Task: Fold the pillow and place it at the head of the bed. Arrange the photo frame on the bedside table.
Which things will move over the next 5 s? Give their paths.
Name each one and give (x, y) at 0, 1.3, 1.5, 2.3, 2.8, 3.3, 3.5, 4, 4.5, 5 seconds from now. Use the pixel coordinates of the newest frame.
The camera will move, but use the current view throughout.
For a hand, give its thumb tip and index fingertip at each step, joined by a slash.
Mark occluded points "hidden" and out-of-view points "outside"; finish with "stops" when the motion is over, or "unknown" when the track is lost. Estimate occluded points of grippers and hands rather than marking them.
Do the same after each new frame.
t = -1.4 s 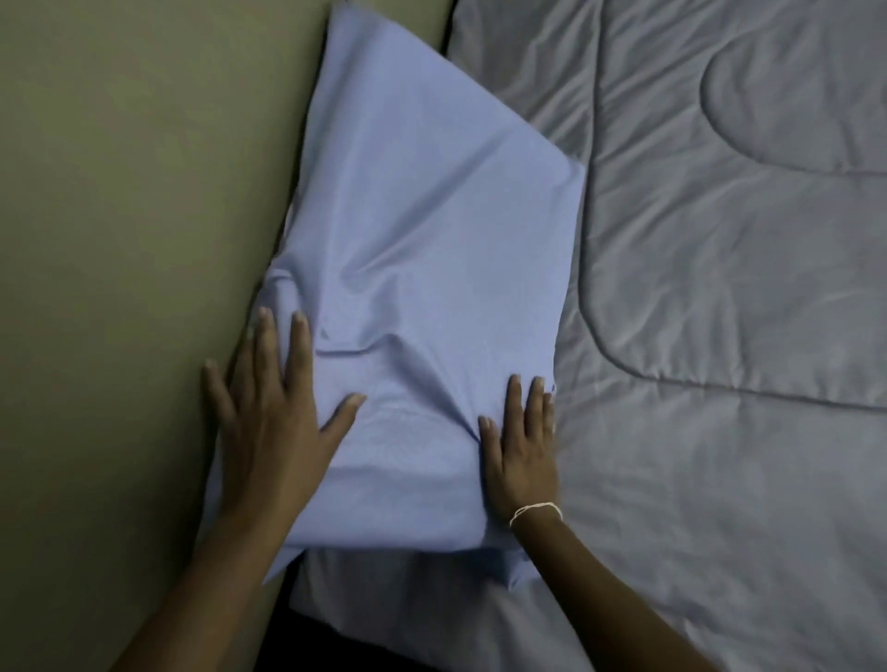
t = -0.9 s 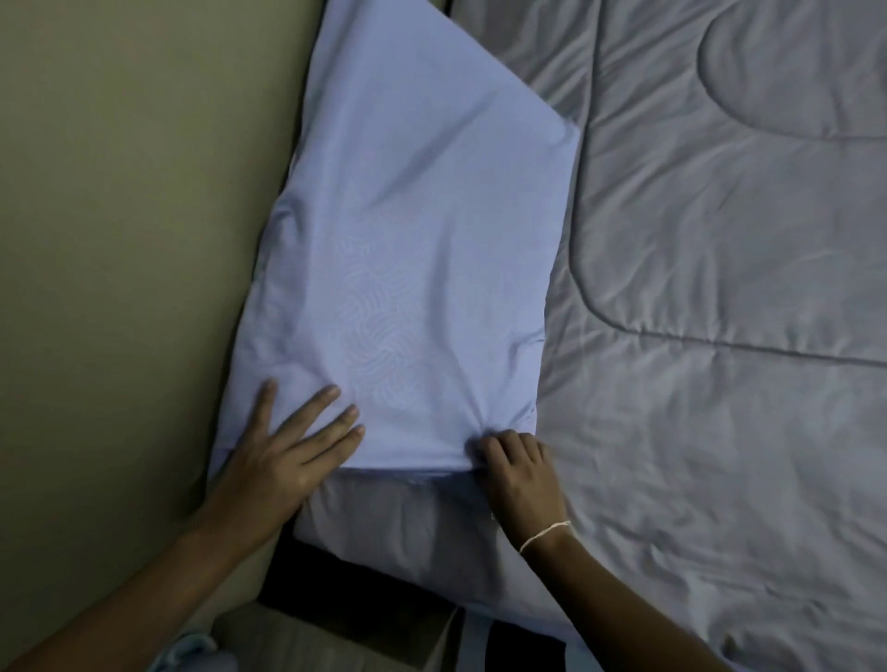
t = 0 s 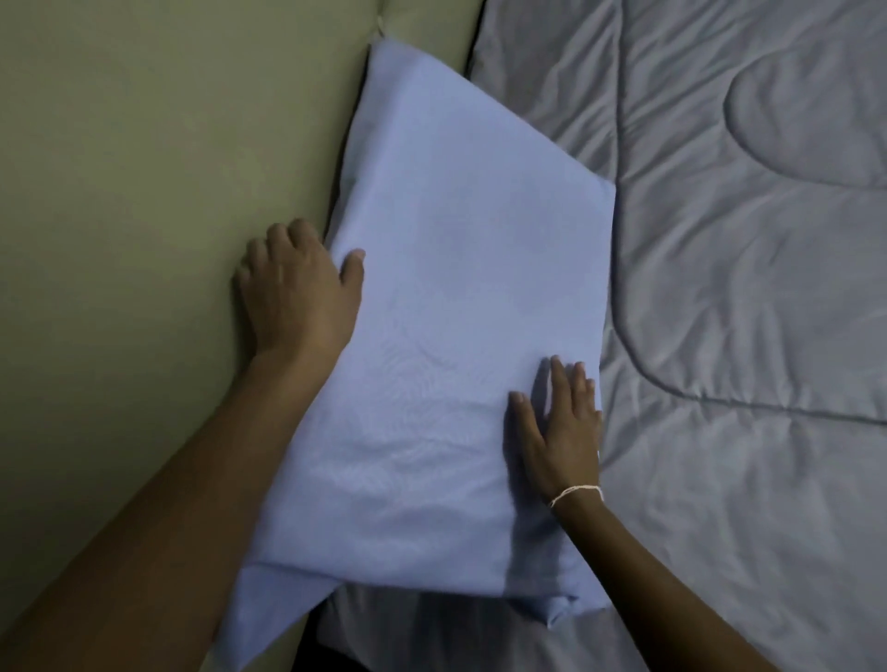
lavender pillow: (443, 339) (436, 311) (430, 316) (424, 323) (445, 328) stops
left hand: (356, 249)/(301, 240) (381, 388)/(315, 306) (446, 321)/(441, 252) (431, 356)/(417, 296) (454, 483)/(433, 408) outside/(423, 573) outside unknown
right hand: (518, 395)/(554, 358) (515, 495)/(546, 439) (502, 385)/(539, 350) (499, 470)/(536, 426) (543, 541)/(562, 469) (848, 588)/(812, 431) outside/(776, 497) outside outside outside

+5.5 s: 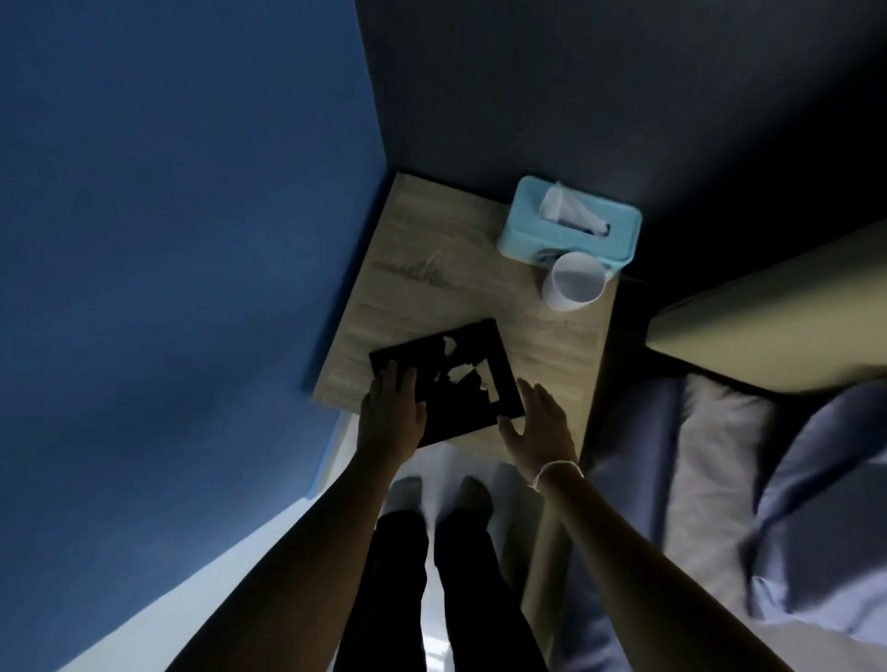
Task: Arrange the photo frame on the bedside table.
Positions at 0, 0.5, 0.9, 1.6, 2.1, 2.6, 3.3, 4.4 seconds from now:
photo frame with black back: (446, 384) (446, 384) (443, 380) (441, 378) (453, 368) (465, 357) (483, 356) (520, 330)
left hand: (422, 400)/(410, 363) (432, 410)/(414, 372) (429, 401)/(408, 366) (419, 382)/(392, 351) (424, 354)/(420, 314) (478, 385)/(467, 360) (463, 371)/(467, 349) (505, 330)/(499, 317)
right hand: (499, 419)/(521, 379) (456, 392)/(468, 349) (449, 393)/(466, 349) (452, 391)/(480, 349) (478, 360)/(492, 341) (481, 333)/(499, 331) (481, 331)/(525, 305) (579, 373)/(583, 346)

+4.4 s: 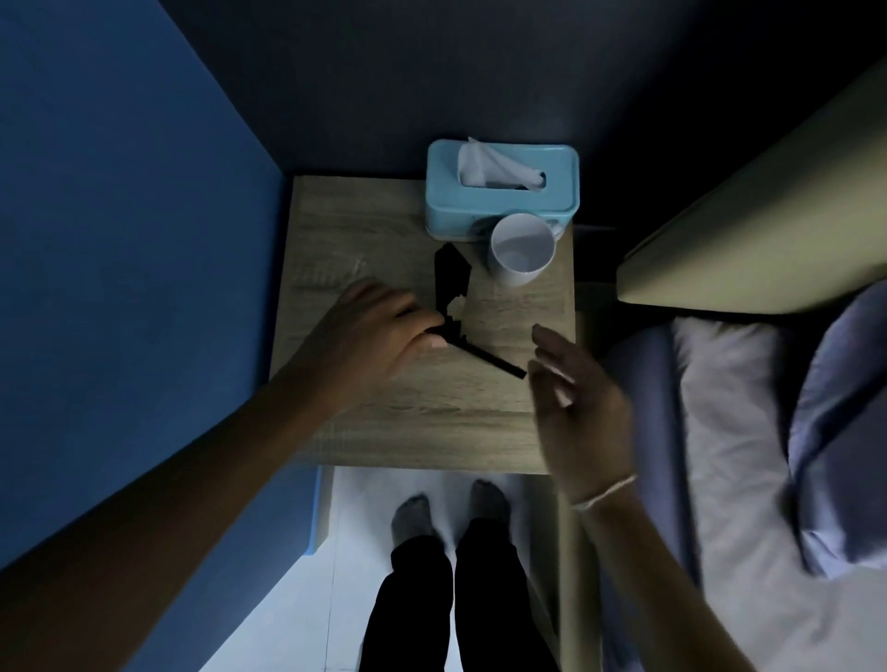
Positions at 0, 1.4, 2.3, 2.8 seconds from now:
photo frame with black back: (450, 333) (456, 282) (406, 257) (402, 248)
left hand: (438, 336)/(432, 319) (414, 295)/(383, 236) (367, 323)/(344, 272) (359, 323)/(335, 263)
right hand: (539, 364)/(537, 329) (475, 335)/(527, 280) (442, 341)/(474, 278) (441, 337)/(471, 276)

